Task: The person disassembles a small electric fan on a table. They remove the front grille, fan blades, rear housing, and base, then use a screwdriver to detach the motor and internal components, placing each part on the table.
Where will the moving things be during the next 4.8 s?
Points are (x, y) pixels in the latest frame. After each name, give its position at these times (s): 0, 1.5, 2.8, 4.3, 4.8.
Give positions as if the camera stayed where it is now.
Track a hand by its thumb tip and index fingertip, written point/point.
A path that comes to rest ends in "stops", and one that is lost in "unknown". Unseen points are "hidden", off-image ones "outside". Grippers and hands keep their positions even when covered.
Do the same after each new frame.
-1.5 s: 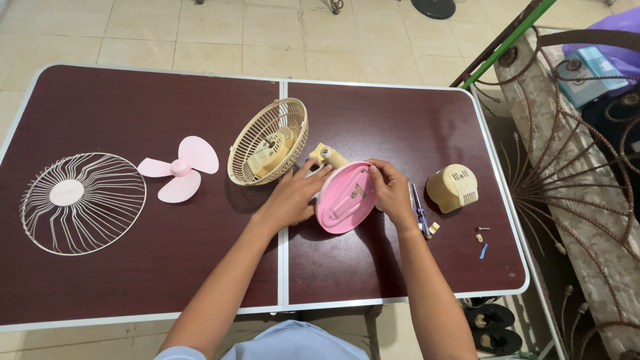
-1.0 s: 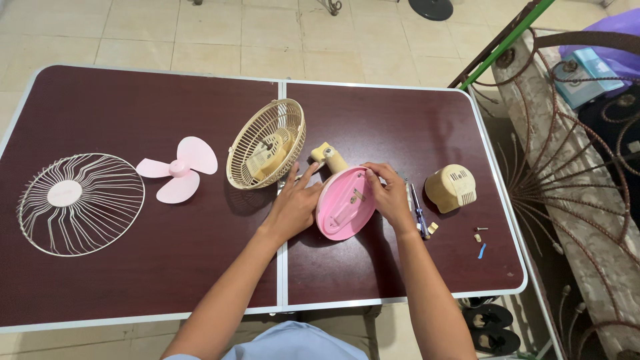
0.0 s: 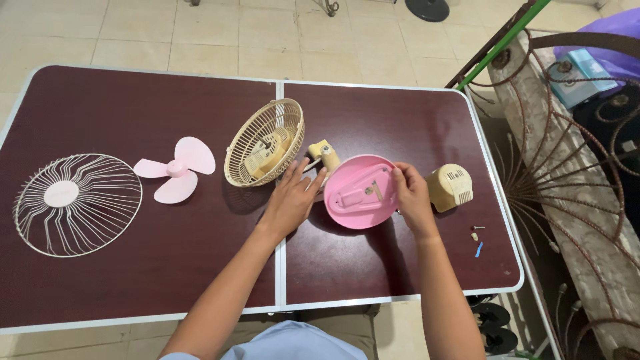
pink round base plate: (361, 192) (358, 204) (347, 196) (364, 186) (378, 174)
left hand: (309, 193)/(324, 168) (342, 179)/(354, 159) (325, 167)/(334, 152) (347, 167)/(362, 155) (349, 161)/(365, 140)
right hand: (396, 170)/(388, 168) (386, 178)/(380, 170) (389, 190)/(392, 186) (388, 191)/(400, 169) (406, 186)/(412, 173)

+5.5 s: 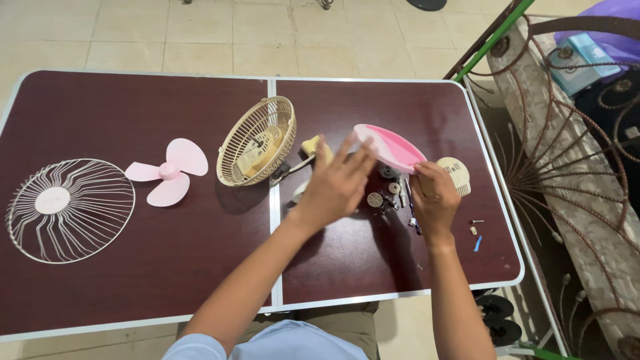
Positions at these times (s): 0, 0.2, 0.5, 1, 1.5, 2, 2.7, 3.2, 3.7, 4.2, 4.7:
pink round base plate: (390, 148) (393, 147) (391, 145) (388, 139) (392, 136) stops
left hand: (364, 182)/(374, 150) (377, 202)/(384, 168) (379, 204)/(383, 172) (381, 205)/(385, 176) (379, 211)/(386, 182) (381, 210)/(388, 181) (382, 229)/(381, 185) (390, 236)/(391, 194) (391, 246)/(393, 205) (392, 244)/(394, 202) (341, 214)/(337, 175)
right hand: (412, 174)/(420, 166) (406, 173)/(411, 168) (400, 168)/(403, 164) (390, 167)/(392, 159) (396, 164)/(397, 157) (402, 164)/(400, 156) (404, 194)/(408, 178) (409, 207)/(414, 197) (416, 209)/(423, 204) stops

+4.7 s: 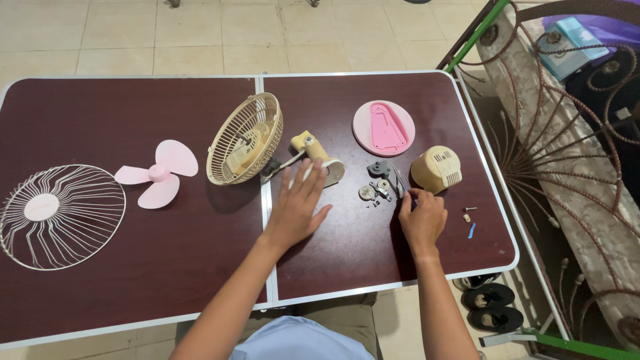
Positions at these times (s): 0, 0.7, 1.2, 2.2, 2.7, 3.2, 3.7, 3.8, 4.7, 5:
blue-handled screwdriver: (404, 190) (372, 195) (331, 217) (331, 209) (329, 206) (327, 202) (329, 198) (330, 201) (331, 206) (332, 206)
left hand: (330, 207)/(323, 169) (299, 211)/(291, 172) (290, 209)/(289, 180) (295, 187)/(293, 171) (295, 186)/(293, 169) (297, 186)/(295, 169) (301, 187)/(294, 169) (302, 184)/(296, 172) (301, 187)/(298, 182) (302, 187)/(298, 182)
right hand: (406, 195)/(411, 194) (376, 205)/(380, 194) (332, 225)/(336, 217) (332, 213)/(333, 206) (330, 208)/(332, 202) (326, 206)/(332, 203) (328, 204)/(336, 201) (328, 205)/(336, 201) (330, 211)/(337, 209) (331, 211)/(337, 205)

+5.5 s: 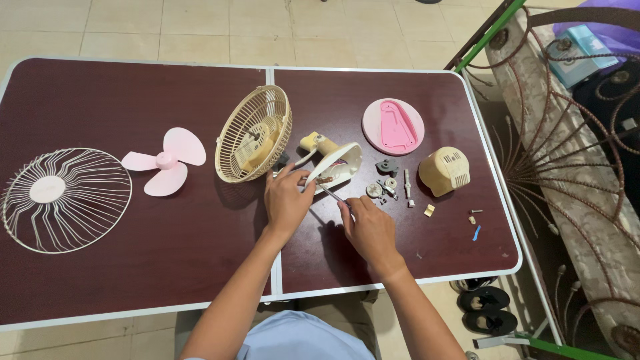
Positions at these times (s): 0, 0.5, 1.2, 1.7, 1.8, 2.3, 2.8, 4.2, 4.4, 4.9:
blue-handled screwdriver: (340, 201) (341, 202) (339, 202) (340, 202) (342, 203) (355, 208) (356, 211) (375, 215) stops
right hand: (340, 205)/(348, 205) (336, 205)/(345, 202) (335, 205)/(344, 200) (337, 205)/(345, 202) (340, 205)/(346, 202) (355, 212)/(359, 208) (354, 209)/(359, 201) (328, 191)/(319, 177) (330, 190)/(319, 177) (318, 190)/(319, 176)

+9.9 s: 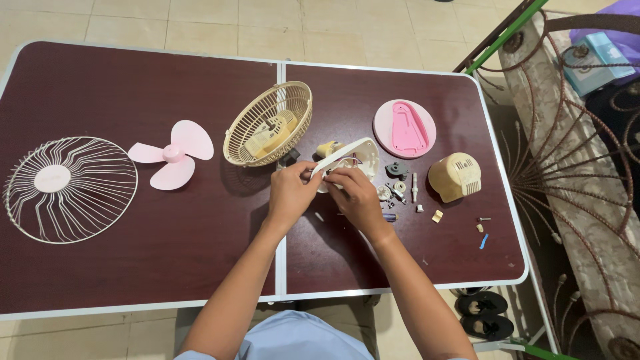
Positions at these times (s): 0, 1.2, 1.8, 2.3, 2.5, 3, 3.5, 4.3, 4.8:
cream fan stand housing: (347, 159) (344, 178) (347, 176) (347, 176) (347, 176) (347, 176) (343, 179) stops
left hand: (320, 171)/(318, 164) (318, 193)/(322, 180) (349, 209)/(355, 182) (385, 241)/(399, 209) (381, 229)/(396, 199) (353, 210)/(365, 164) (325, 194)/(341, 169) (338, 205)/(326, 158) (318, 162)/(330, 136)
right hand: (327, 186)/(329, 178) (386, 199)/(389, 194) (402, 208)/(405, 203) (403, 207)/(406, 201) (404, 206)/(407, 201) (393, 180)/(396, 173) (352, 162)/(353, 155) (343, 168)/(349, 145) (340, 179)/(348, 147)

